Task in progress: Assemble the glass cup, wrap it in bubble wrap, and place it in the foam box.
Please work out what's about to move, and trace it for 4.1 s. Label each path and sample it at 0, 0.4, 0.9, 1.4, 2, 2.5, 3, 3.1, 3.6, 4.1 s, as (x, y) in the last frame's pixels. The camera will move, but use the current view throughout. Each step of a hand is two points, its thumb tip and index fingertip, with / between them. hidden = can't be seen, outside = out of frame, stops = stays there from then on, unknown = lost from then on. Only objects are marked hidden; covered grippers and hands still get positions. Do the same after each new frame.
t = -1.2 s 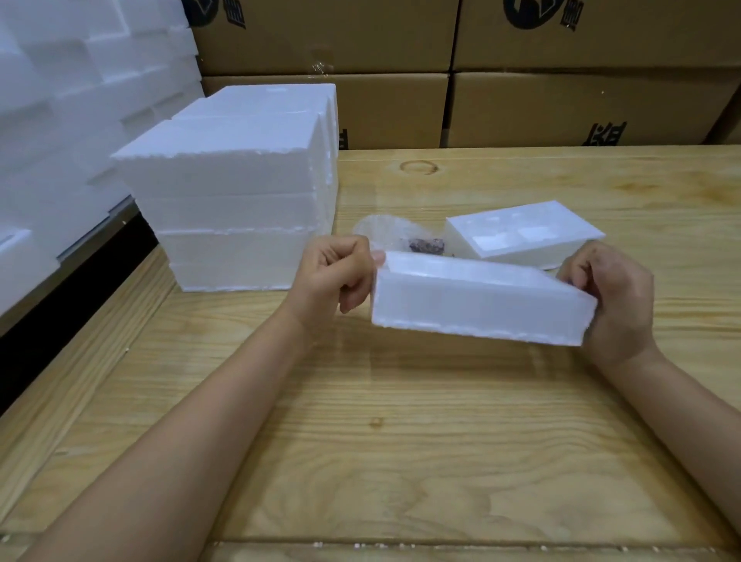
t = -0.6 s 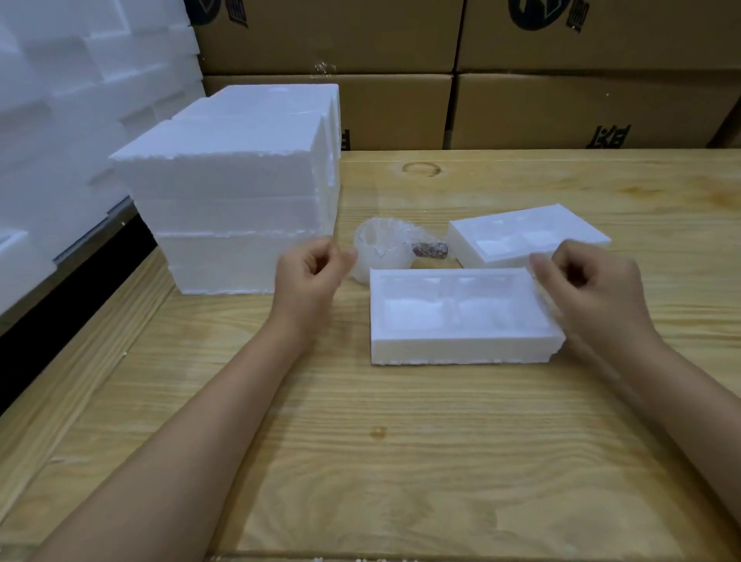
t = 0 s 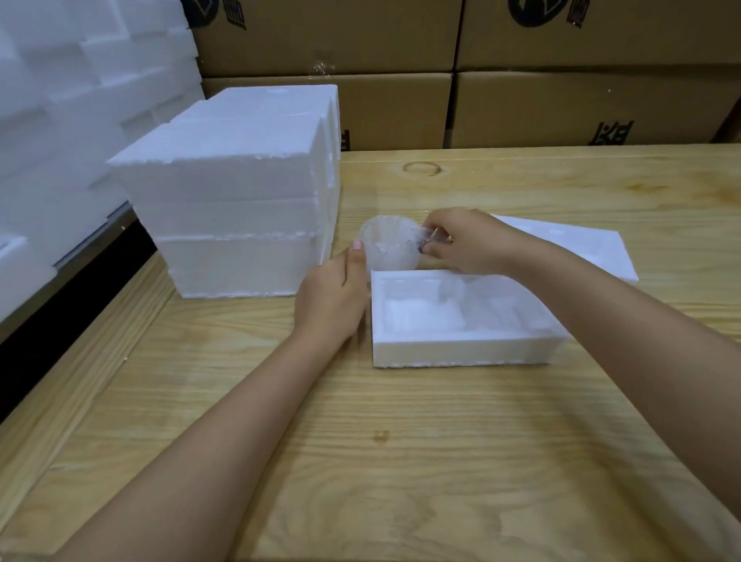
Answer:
white foam box lid: (562, 247) (562, 247) (562, 247) (562, 247) (562, 247) (562, 247) (562, 247) (562, 247) (562, 247) (553, 219)
bubble-wrapped glass cup with handle: (395, 242) (430, 225) (428, 251) (435, 239) (453, 260) (449, 285) (445, 296) (444, 297) (447, 297) (436, 284)
left hand: (354, 236)/(376, 280) (391, 242)/(384, 206) (391, 240)/(384, 251) (400, 252)/(399, 226) (398, 293)/(402, 267) (404, 306)/(431, 244) (402, 305)/(427, 270) (398, 297)/(426, 274) (440, 314)/(394, 211) (440, 338)/(416, 226)
right hand: (422, 242)/(423, 245) (470, 206)/(459, 221) (468, 235)/(499, 255) (477, 230)/(481, 247) (504, 271)/(499, 263) (490, 280)/(496, 285) (478, 292)/(488, 302) (476, 294)/(487, 304) (465, 228)/(500, 190) (478, 217)/(467, 216)

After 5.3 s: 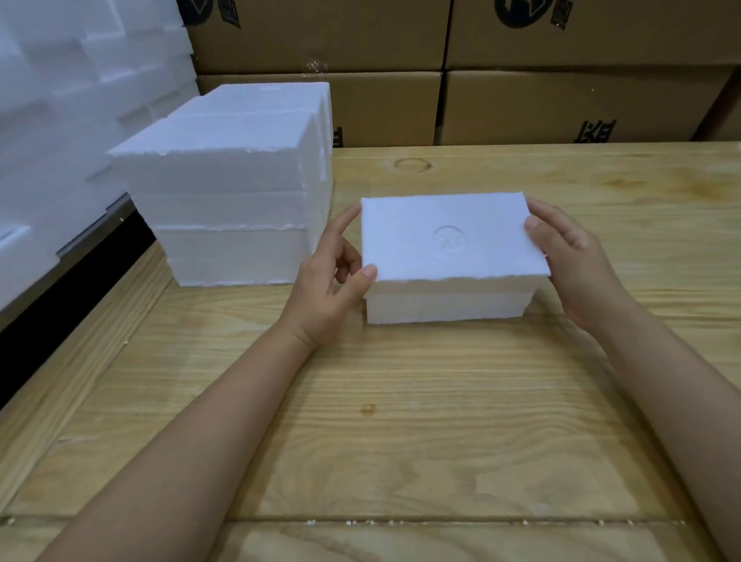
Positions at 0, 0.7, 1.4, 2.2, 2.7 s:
white foam box base: (448, 301) (450, 300) (451, 285) (440, 313) (405, 243)
white foam box lid: (452, 241) (458, 242) (470, 231) (451, 259) (401, 187)
left hand: (370, 265)/(359, 205) (379, 265)/(377, 218) (392, 295)/(369, 204) (382, 326)/(363, 223) (372, 280)/(359, 267)
right hand: (528, 216)/(517, 192) (527, 214)/(498, 211) (500, 305)/(503, 213) (488, 334)/(501, 231) (444, 261)/(457, 180)

